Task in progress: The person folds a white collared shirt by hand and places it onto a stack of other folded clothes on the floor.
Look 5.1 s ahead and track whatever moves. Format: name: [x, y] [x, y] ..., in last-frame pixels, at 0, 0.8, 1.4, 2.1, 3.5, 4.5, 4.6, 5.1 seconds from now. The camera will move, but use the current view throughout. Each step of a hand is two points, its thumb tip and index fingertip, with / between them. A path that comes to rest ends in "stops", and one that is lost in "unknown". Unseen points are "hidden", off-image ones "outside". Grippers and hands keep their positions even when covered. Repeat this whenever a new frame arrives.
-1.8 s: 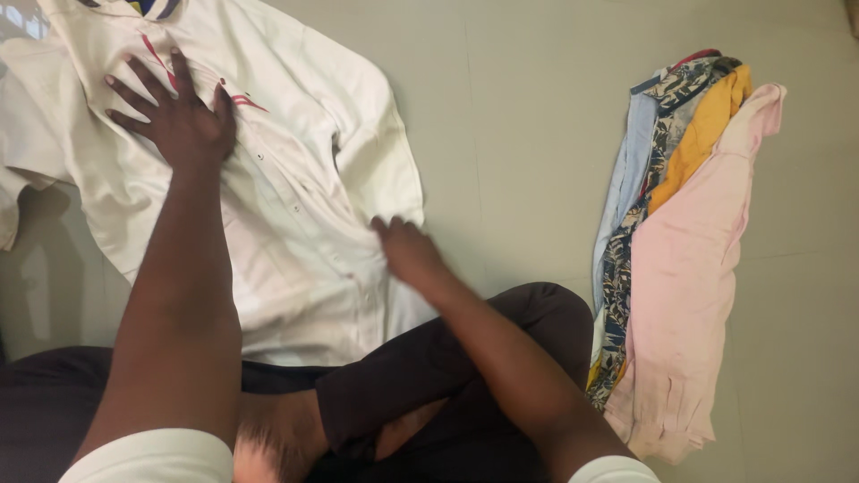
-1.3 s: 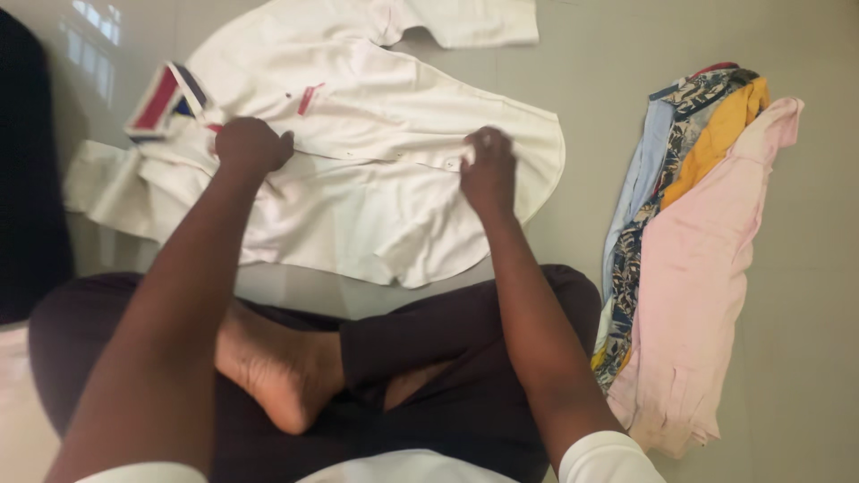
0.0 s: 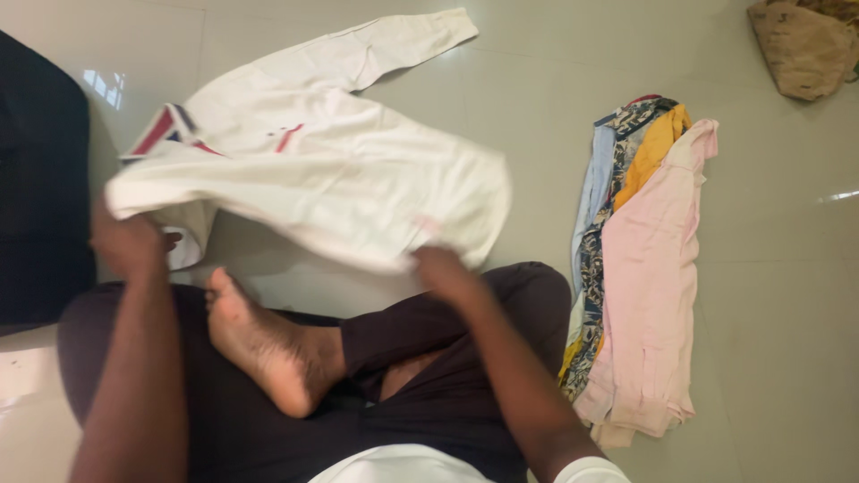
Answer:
white collared shirt: [329, 181] [339, 128] [345, 171] [354, 178] [339, 174] [344, 150] stops
left hand: [136, 200]/[117, 186] [266, 207]/[243, 156] [227, 237]/[222, 220] [241, 56]/[226, 22] [201, 217]/[187, 231] [247, 162]/[218, 129] [246, 159]/[217, 126] [191, 194]/[156, 188]
right hand: [418, 273]/[403, 253] [429, 215]/[437, 183] [449, 248]/[460, 245] [443, 210]/[453, 205] [375, 262]/[369, 244] [457, 159]/[470, 135] [455, 156]/[468, 132] [415, 187]/[417, 178]

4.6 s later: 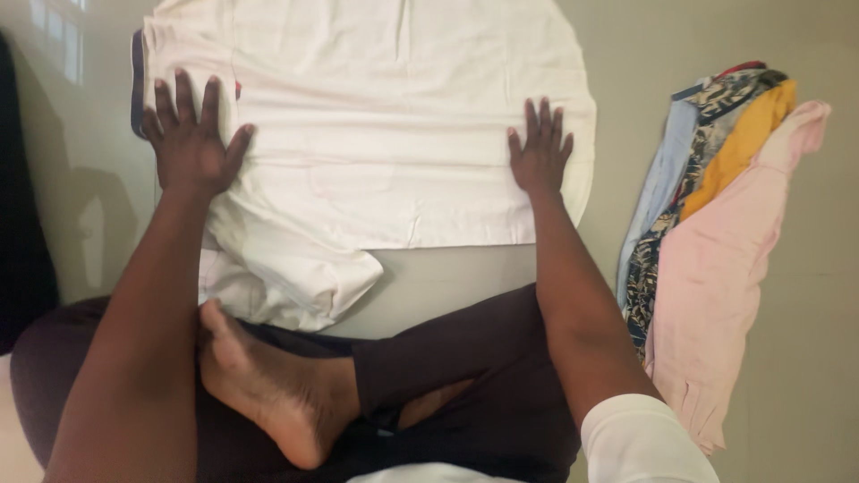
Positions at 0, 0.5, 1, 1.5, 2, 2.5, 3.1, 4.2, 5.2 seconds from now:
white collared shirt: [373, 123] [376, 126] [379, 135] [383, 144] [380, 133] [366, 109] [361, 121] stops
left hand: [251, 129]/[211, 80] [182, 170]/[136, 160] [216, 202]/[193, 203] [195, 225]/[208, 208] [178, 206]/[182, 191] [171, 141]/[166, 137] [184, 158]/[180, 143] [196, 164]/[173, 159] [167, 195]/[154, 185]
right hand: [511, 133]/[531, 102] [462, 175]/[465, 164] [490, 235]/[481, 208] [574, 248]/[565, 243] [585, 224]/[586, 215] [571, 146]/[575, 141] [315, 333]/[277, 296] [607, 190]/[604, 187] [573, 188]/[583, 175]

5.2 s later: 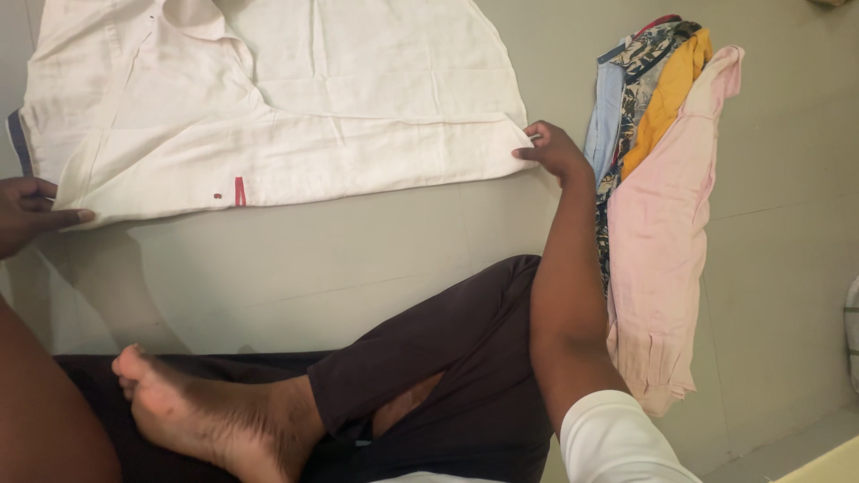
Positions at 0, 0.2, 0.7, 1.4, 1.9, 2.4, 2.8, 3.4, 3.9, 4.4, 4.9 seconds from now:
left hand: [89, 216]/[71, 207] [75, 226]/[48, 213] [185, 171]/[154, 128] [200, 176]/[153, 119] [31, 146]/outside [193, 167]/[148, 118] [190, 159]/[141, 111] [196, 152]/[152, 102] [188, 160]/[143, 108] [189, 162]/[141, 111] [182, 162]/[133, 110]
right hand: [514, 157]/[523, 143] [522, 158]/[534, 145] [247, 186]/[239, 136] [519, 135]/[539, 108] [384, 152]/[389, 105] [279, 176]/[278, 124] [501, 134]/[516, 102] [453, 122]/[475, 88] [485, 133]/[509, 105] [256, 163]/[271, 108] [443, 147]/[445, 112]

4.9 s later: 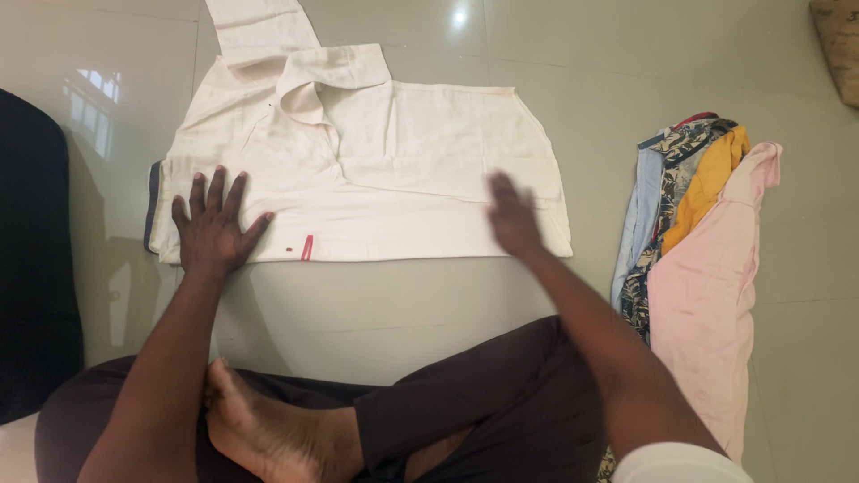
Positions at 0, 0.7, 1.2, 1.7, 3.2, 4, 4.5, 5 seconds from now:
white collared shirt: [356, 174] [351, 180] [348, 182] [334, 189] [350, 186] [341, 190] stops
left hand: [272, 217]/[241, 175] [260, 228]/[227, 186] [284, 138]/[279, 120] [328, 101]/[327, 100] [202, 266]/[194, 257] [251, 230]/[237, 207] [297, 188]/[294, 187] [356, 199]/[337, 169]
right hand: [489, 209]/[492, 178] [495, 222]/[509, 203] [446, 217]/[458, 203] [438, 204]/[446, 185] [522, 228]/[519, 219] [518, 224]/[526, 204] [524, 219]/[527, 197] [499, 207]/[508, 205]

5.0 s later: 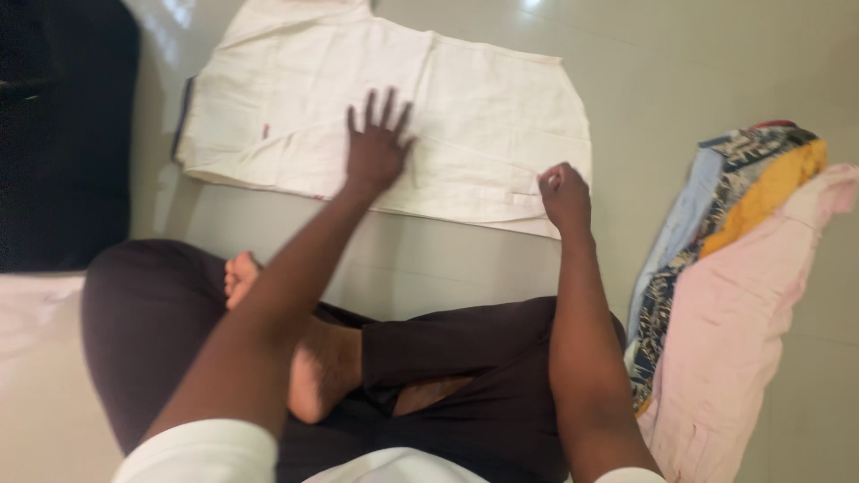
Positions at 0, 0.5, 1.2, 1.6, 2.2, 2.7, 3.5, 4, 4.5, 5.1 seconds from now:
white collared shirt: [389, 127] [384, 130] [403, 124] [402, 121] [402, 120] [403, 118] [411, 122] [406, 124] [389, 168] [382, 169]
left hand: [402, 135]/[391, 101] [291, 126]/[230, 100] [394, 146]/[366, 108] [305, 130]/[252, 95] [306, 127]/[254, 91] [306, 127]/[255, 92] [384, 144]/[358, 108] [318, 142]/[282, 107] [296, 191]/[257, 152] [286, 142]/[255, 107]
right hand: [540, 180]/[550, 180] [517, 198]/[539, 190] [483, 179]/[504, 147] [528, 163]/[555, 140] [329, 164]/[347, 121] [530, 202]/[540, 168] [539, 206]/[556, 171] [540, 206]/[566, 174] [535, 245]/[557, 209] [563, 153]/[565, 156]

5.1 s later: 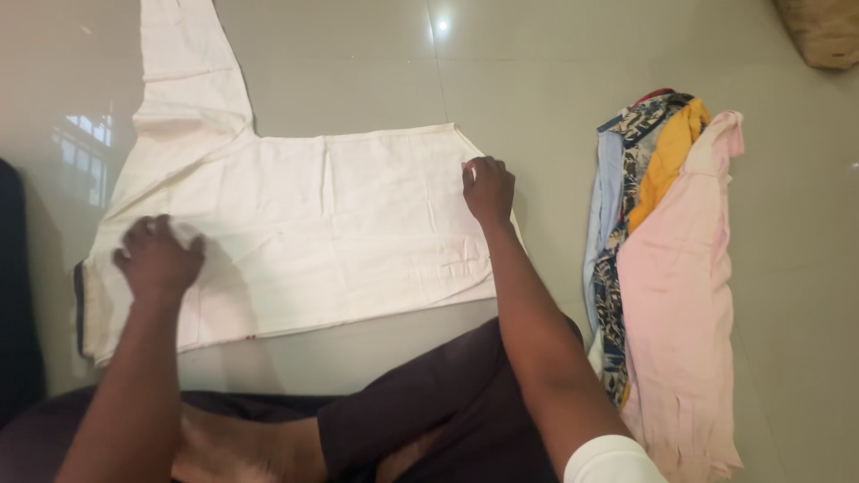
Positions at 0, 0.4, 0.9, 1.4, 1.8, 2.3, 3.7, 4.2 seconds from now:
white collared shirt: [302, 235] [292, 235] [299, 243] [296, 240] [307, 269] [313, 270] [304, 268] [302, 267]
left hand: [201, 239]/[160, 216] [132, 181]/[86, 171] [125, 160]/[111, 160] [113, 199]/[105, 199] [117, 265]/[115, 266] [125, 258]/[97, 240] [116, 257]/[95, 230] [117, 256]/[90, 224]
right hand: [467, 166]/[470, 167] [458, 130]/[470, 108] [448, 128]/[455, 124] [489, 185]/[495, 183] [496, 223]/[501, 219] [489, 246]/[488, 236] [493, 190]/[510, 166] [479, 207]/[506, 167]

